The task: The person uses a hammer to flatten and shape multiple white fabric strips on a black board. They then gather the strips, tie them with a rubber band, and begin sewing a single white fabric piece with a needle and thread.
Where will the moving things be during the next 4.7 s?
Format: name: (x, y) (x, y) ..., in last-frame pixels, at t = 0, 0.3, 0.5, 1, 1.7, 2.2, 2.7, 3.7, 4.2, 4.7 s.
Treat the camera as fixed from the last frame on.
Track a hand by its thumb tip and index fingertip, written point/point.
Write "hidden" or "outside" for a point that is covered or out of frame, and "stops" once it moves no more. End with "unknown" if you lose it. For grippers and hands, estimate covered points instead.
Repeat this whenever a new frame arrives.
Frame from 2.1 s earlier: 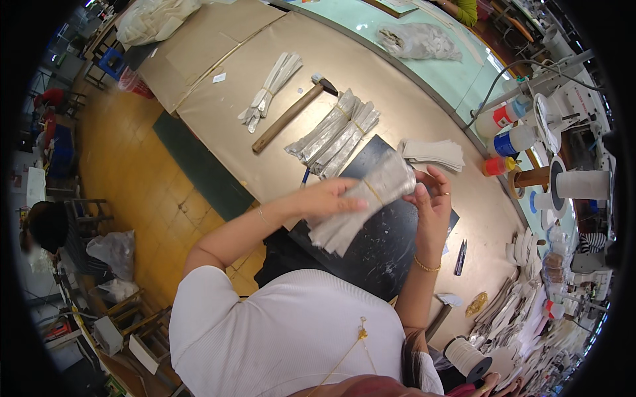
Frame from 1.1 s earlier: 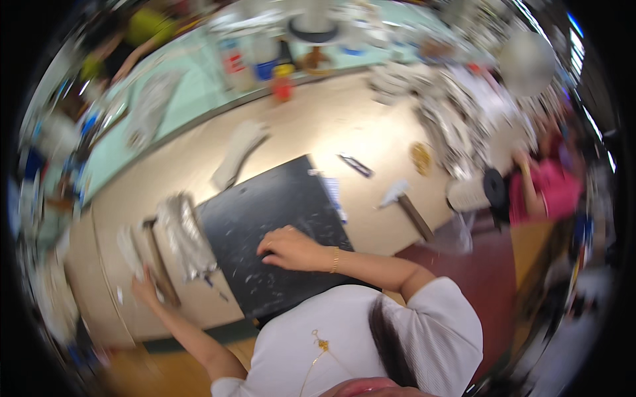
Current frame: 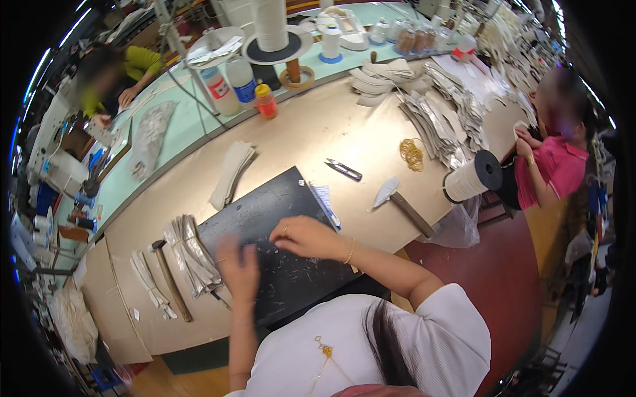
banded bundle of narrow white strips: (152, 286) (152, 286) (152, 286) (152, 283) (210, 270) (250, 243) (240, 245) (235, 238) (187, 208) (123, 139)
left hand: (250, 251)/(234, 235) (313, 255)/(309, 237) (314, 255)/(312, 239) (161, 287)/(149, 294) (198, 267)/(210, 255) (244, 247)/(253, 228) (251, 244)/(249, 232) (251, 242)/(229, 228) (181, 196)/(181, 192) (253, 177)/(241, 163)
right hand: (280, 246)/(277, 240) (304, 194)/(303, 187) (305, 208)/(302, 200) (288, 242)/(287, 239) (229, 260)/(201, 254) (253, 243)/(253, 230) (254, 237)/(247, 231) (264, 235)/(266, 222) (278, 228)/(281, 221) (280, 230)/(282, 227)

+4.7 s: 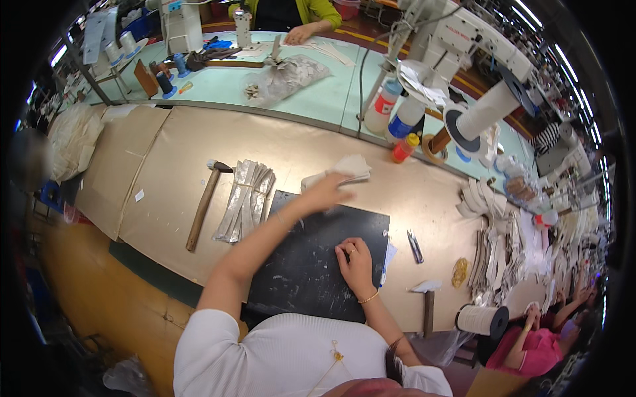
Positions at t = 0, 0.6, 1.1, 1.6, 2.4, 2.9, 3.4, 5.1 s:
thin white tape: hidden hidden hidden hidden (306, 295) (289, 302) (314, 271) (368, 286)
left hand: (352, 193)/(348, 172) (339, 214)/(342, 196) (347, 218)/(347, 202) (343, 204)/(342, 190) (348, 161)/(340, 162) (324, 165)/(319, 157) (311, 165)/(305, 154) (321, 252)/(319, 251)
right hand: (336, 249)/(340, 248) (394, 277)/(394, 275) (464, 308)/(463, 311) (453, 307)/(457, 307) (293, 296)/(293, 295) (287, 302)/(284, 302) (320, 277)/(312, 272) (366, 290)/(359, 288)

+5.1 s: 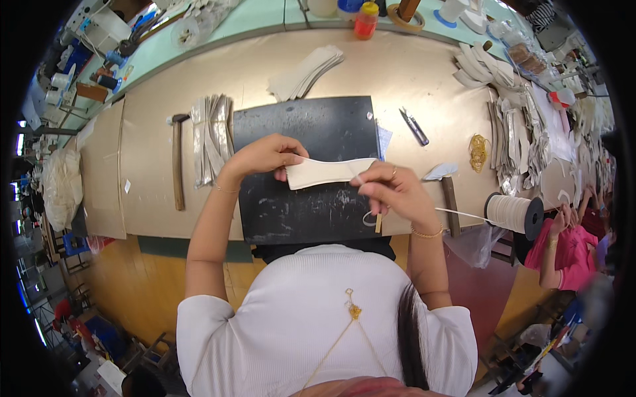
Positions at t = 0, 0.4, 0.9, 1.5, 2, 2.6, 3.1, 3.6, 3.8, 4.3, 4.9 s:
single curved white fabric piece: (330, 173) (309, 166) (309, 166) (309, 166) (309, 166) (309, 166) (309, 166) (309, 166) (309, 166) (324, 176) (308, 182)
thin white tape: (360, 181) (306, 175) (261, 170) (354, 251) (338, 240) (395, 251) (361, 231) (352, 212) (312, 199) (360, 155) (285, 161)
black spool of white tape: (513, 213) (513, 213) (517, 204) (509, 210) (509, 205) (512, 187) (514, 211) stops
left hand: (301, 156)/(301, 155) (298, 170)/(303, 173) (175, 166)/(179, 162) (121, 216)/(122, 214) (127, 206)/(125, 201) (209, 52)/(221, 47) (293, 164)/(291, 164) (335, 212)/(338, 202) (307, 195)/(308, 189) (316, 204)/(311, 182) (298, 191)/(292, 174)
right hand: (359, 187)/(350, 185) (310, 179)/(310, 180) (352, 180)/(359, 168) (511, 220)/(501, 228) (503, 225)/(499, 221) outside (448, 350)/(439, 355) (343, 217)/(340, 190) (311, 204)/(307, 190) (360, 158)/(356, 157) (291, 159)/(294, 161)

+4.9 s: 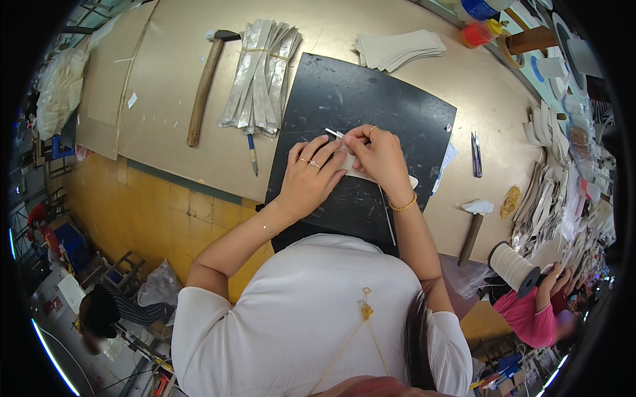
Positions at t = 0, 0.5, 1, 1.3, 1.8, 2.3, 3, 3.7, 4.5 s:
single curved white fabric piece: (354, 167) (351, 165) (355, 162) (356, 163) (357, 165) (361, 167) stops
thin white tape: (339, 136) (339, 135) (349, 140) (355, 148) (356, 148) (360, 151) (368, 158) (383, 166) (381, 165)
left hand: (340, 173)/(342, 153) (341, 174)/(341, 153) (339, 173)/(340, 151) (337, 172)/(341, 143) (339, 172)/(344, 139) (342, 176)/(361, 151) (350, 180)/(363, 156) (353, 183)/(371, 163) (372, 210)/(386, 177)
right hand: (348, 137)/(348, 139) (347, 135)/(349, 140) (362, 148)/(364, 153) (371, 159)/(375, 166) (373, 157)/(377, 162) (372, 158)/(376, 163) (381, 166)/(385, 167) (401, 173)/(407, 179) (399, 171)/(407, 177)

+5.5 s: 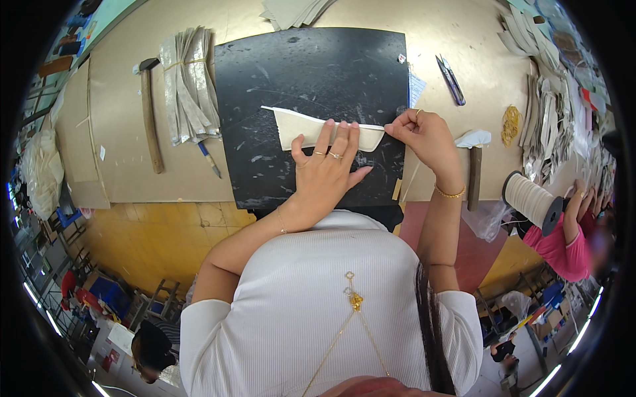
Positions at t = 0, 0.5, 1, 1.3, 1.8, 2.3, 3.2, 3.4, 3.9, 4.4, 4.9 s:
single curved white fabric piece: (326, 134) (328, 133) (325, 134) (368, 145) (340, 165) (337, 163) (338, 163) (340, 165) (333, 160) (344, 146) (344, 145)
thin white tape: (367, 126) (374, 126) (379, 126) (390, 133) (382, 131) (380, 130) (381, 131) (380, 129) (360, 121) (358, 105) (345, 95)
left hand: (364, 168)/(355, 128) (370, 170)/(366, 130) (372, 165)/(380, 129) (356, 144)/(373, 126) (356, 145)/(366, 138) (354, 145)/(363, 139) (351, 136)/(374, 130) (348, 154)/(366, 145) (317, 137)/(338, 125) (320, 127)/(330, 109) (321, 126)/(330, 111)
right hand: (387, 126)/(395, 130) (389, 125)/(398, 131) (388, 127)/(395, 129) (393, 140)/(391, 125) (389, 151)/(388, 135) (382, 157)/(381, 139) (380, 158)/(380, 139) (379, 158)/(380, 140) (367, 136)/(364, 111) (360, 110)/(360, 98) (372, 100)/(358, 90)

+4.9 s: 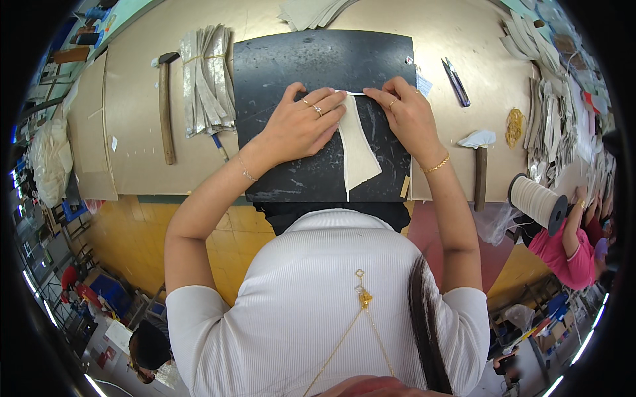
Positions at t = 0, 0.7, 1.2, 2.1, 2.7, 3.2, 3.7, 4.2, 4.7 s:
single curved white fabric piece: (355, 142) (355, 142) (353, 143) (351, 141) (339, 133) stops
thin white tape: (356, 94) (359, 105) (353, 101) (352, 99) (333, 91) (344, 112) (347, 117) (348, 120) (349, 121)
left hand: (332, 123)/(341, 109) (331, 126)/(342, 111) (329, 130)/(341, 118) (324, 116)/(336, 104) (311, 112)/(334, 97) (312, 115)/(336, 92) (315, 116)/(337, 96) (319, 129)/(342, 111) (324, 149)/(347, 127)
right hand: (381, 99)/(368, 90) (370, 119)/(365, 107) (364, 126)/(357, 109) (359, 128)/(356, 110) (339, 111)/(331, 94) (362, 148)/(353, 129) (363, 150)/(353, 132) (366, 149)/(356, 133) (371, 148)/(358, 129)

